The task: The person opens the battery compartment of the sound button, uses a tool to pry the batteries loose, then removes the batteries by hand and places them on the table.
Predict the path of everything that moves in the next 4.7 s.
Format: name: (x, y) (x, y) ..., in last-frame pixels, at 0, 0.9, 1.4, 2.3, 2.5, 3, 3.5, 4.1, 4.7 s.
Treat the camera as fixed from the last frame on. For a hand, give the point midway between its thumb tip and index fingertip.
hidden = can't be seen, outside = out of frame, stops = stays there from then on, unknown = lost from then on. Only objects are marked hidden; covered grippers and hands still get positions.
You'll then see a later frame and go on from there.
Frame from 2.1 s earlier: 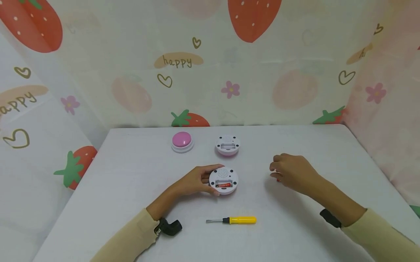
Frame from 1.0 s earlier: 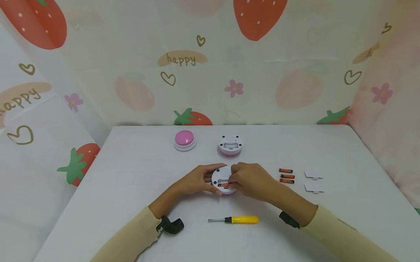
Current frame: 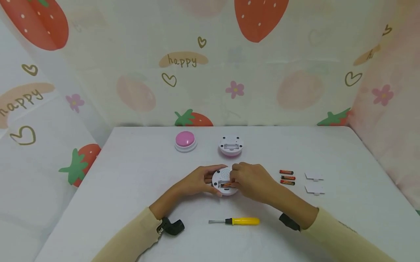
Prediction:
pink and white sound button: (225, 181) (225, 181) (225, 181) (225, 181) (225, 181) (225, 181) (227, 180) (230, 179) (237, 173)
orange battery: (228, 184) (262, 180) (282, 186) (289, 189) stops
left hand: (221, 176) (221, 176) (222, 176) (221, 176) (221, 176) (221, 176) (222, 175) (223, 175) (230, 169)
right hand: (229, 181) (261, 180) (281, 186) (287, 187) (286, 187) (284, 188) (254, 183) (236, 181) (240, 173)

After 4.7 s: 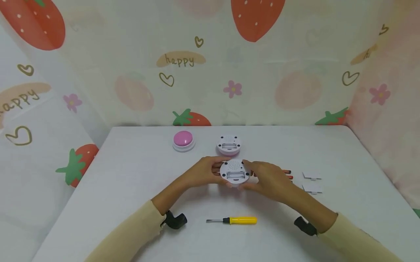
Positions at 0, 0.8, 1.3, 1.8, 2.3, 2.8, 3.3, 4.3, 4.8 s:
pink and white sound button: (235, 172) (261, 145) (266, 141) (267, 142) (268, 144) stops
left hand: (227, 168) (251, 145) (254, 140) (256, 143) (255, 146) (252, 138) (219, 126) (180, 135) (182, 138)
right hand: (237, 173) (261, 147) (263, 142) (265, 143) (265, 145) (267, 145) (255, 135) (195, 140) (186, 146)

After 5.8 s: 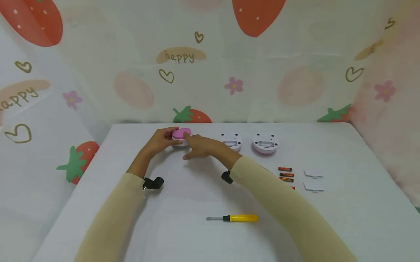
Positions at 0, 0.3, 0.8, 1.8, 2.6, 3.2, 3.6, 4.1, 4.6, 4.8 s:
pink and white sound button: (182, 135) (181, 134) (191, 132) (218, 147) (227, 172) (229, 181) (226, 183) (224, 185) stops
white battery cover: hidden hidden hidden hidden (226, 178) (229, 186) (227, 188) (225, 190) stops
left hand: (181, 134) (180, 133) (187, 131) (207, 147) (214, 171) (220, 177) (219, 178) stops
right hand: (184, 144) (184, 139) (194, 131) (219, 140) (228, 163) (228, 172) (228, 177) (227, 178) (221, 180) (220, 185)

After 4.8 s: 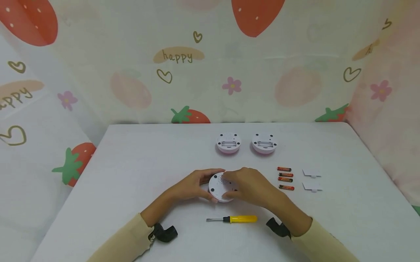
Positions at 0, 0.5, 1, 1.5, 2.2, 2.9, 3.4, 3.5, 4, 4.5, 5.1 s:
white battery cover: (222, 191) (222, 190) (220, 190) (220, 190) (220, 189) (220, 189) (219, 189) (219, 189) (220, 188) (219, 189) (247, 188)
right hand: (220, 186) (220, 189) (220, 191) (224, 191) (222, 192) (219, 189) (224, 187) (224, 186) (224, 185) (225, 187) (249, 190)

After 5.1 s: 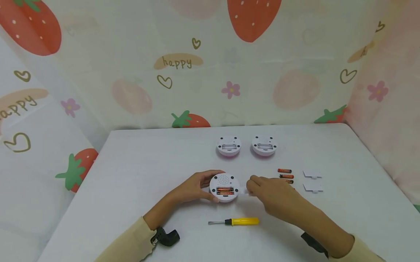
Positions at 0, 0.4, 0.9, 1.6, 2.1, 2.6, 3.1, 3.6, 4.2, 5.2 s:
white battery cover: (248, 189) (274, 196) (297, 201) (311, 205) (314, 206) (315, 207) (317, 207) (318, 208) (318, 208) hidden
yellow-handled screwdriver: (234, 222) (234, 222) (234, 222) (234, 222) (234, 222) (234, 222) (234, 222) (234, 222) (234, 222) (247, 179)
right hand: (250, 192) (272, 196) (294, 202) (311, 207) (313, 207) (293, 202) (264, 201) (240, 212) (233, 217) (246, 180)

